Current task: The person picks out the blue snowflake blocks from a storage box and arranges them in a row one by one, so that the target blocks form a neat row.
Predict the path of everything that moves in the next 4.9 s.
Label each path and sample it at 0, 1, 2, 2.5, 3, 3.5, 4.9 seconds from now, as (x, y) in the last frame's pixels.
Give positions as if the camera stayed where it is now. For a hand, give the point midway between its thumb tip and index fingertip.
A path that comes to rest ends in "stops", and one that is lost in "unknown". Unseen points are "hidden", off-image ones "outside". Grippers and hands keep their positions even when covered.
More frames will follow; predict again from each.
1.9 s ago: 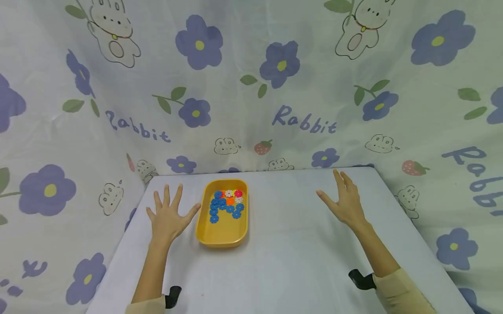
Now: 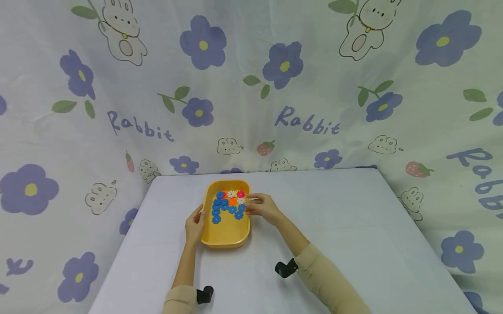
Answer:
blue snowflake block: (216, 220) (216, 220) (212, 222) (210, 221) (222, 210) (242, 203) (272, 211)
right hand: (240, 202) (215, 213) (209, 223) (205, 225) (219, 211) (241, 203) (272, 212)

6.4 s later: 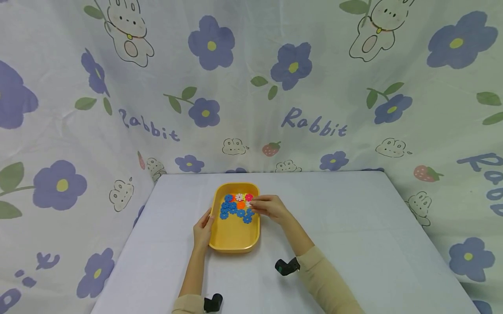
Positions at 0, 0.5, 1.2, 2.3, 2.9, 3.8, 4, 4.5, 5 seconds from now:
right hand: (248, 203) (231, 205) (222, 218) (220, 214) (212, 217) (223, 215) (219, 215) (210, 219) (210, 221)

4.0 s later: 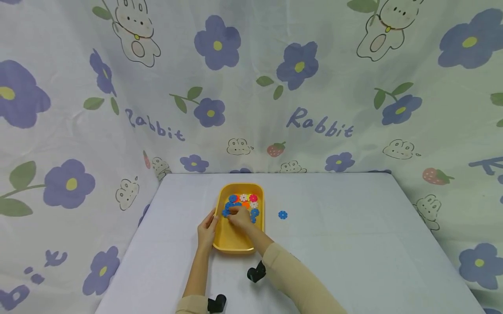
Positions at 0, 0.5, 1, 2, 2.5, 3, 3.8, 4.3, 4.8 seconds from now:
blue snowflake block: (226, 213) (222, 214) (220, 216) (224, 216) (226, 213) (236, 208) (268, 205) (284, 211) (295, 214)
right hand: (223, 215) (214, 219) (214, 221) (220, 216) (223, 213) (234, 208) (266, 205) (285, 213) (297, 216)

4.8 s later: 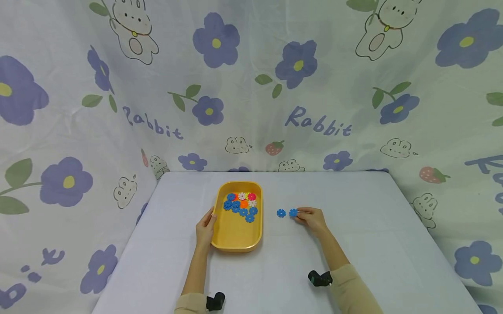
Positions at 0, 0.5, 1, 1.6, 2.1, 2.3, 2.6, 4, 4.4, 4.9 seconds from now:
blue snowflake block: (250, 218) (250, 218) (250, 218) (250, 218) (250, 218) (250, 218) (250, 218) hidden (239, 222) (233, 227)
right hand: (295, 214) (292, 215) (291, 215) (293, 215) (274, 210) (261, 208) (240, 205) (233, 213) (230, 213) (228, 217)

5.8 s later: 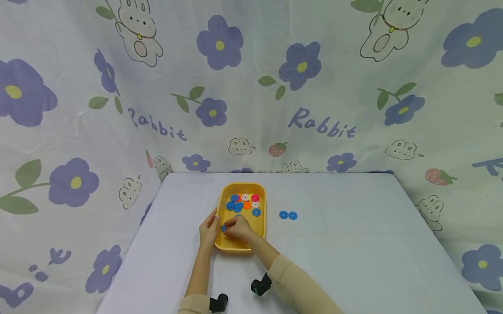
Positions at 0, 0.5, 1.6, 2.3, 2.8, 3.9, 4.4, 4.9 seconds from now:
blue snowflake block: (224, 229) (228, 227) (221, 219) (225, 218) (235, 213) (282, 205) (304, 211) (305, 215)
right hand: (218, 233) (224, 229) (215, 226) (221, 220) (231, 212) (281, 205) (305, 212) (307, 216)

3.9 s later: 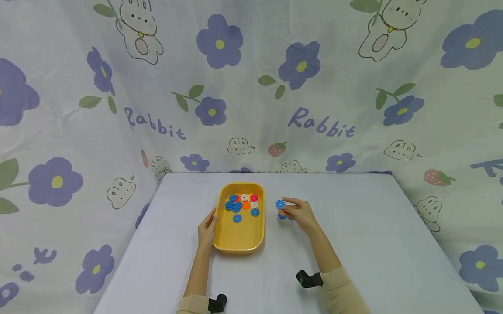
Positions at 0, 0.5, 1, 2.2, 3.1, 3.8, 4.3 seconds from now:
blue snowflake block: (281, 204) (303, 211) (304, 215) hidden (301, 218) stops
blue snowflake block: (237, 219) (237, 219) (237, 219) (237, 219) (237, 219) (234, 219) (220, 224)
right hand: (280, 205) (304, 212) (306, 216) (284, 209) (232, 219) (228, 221) (214, 229)

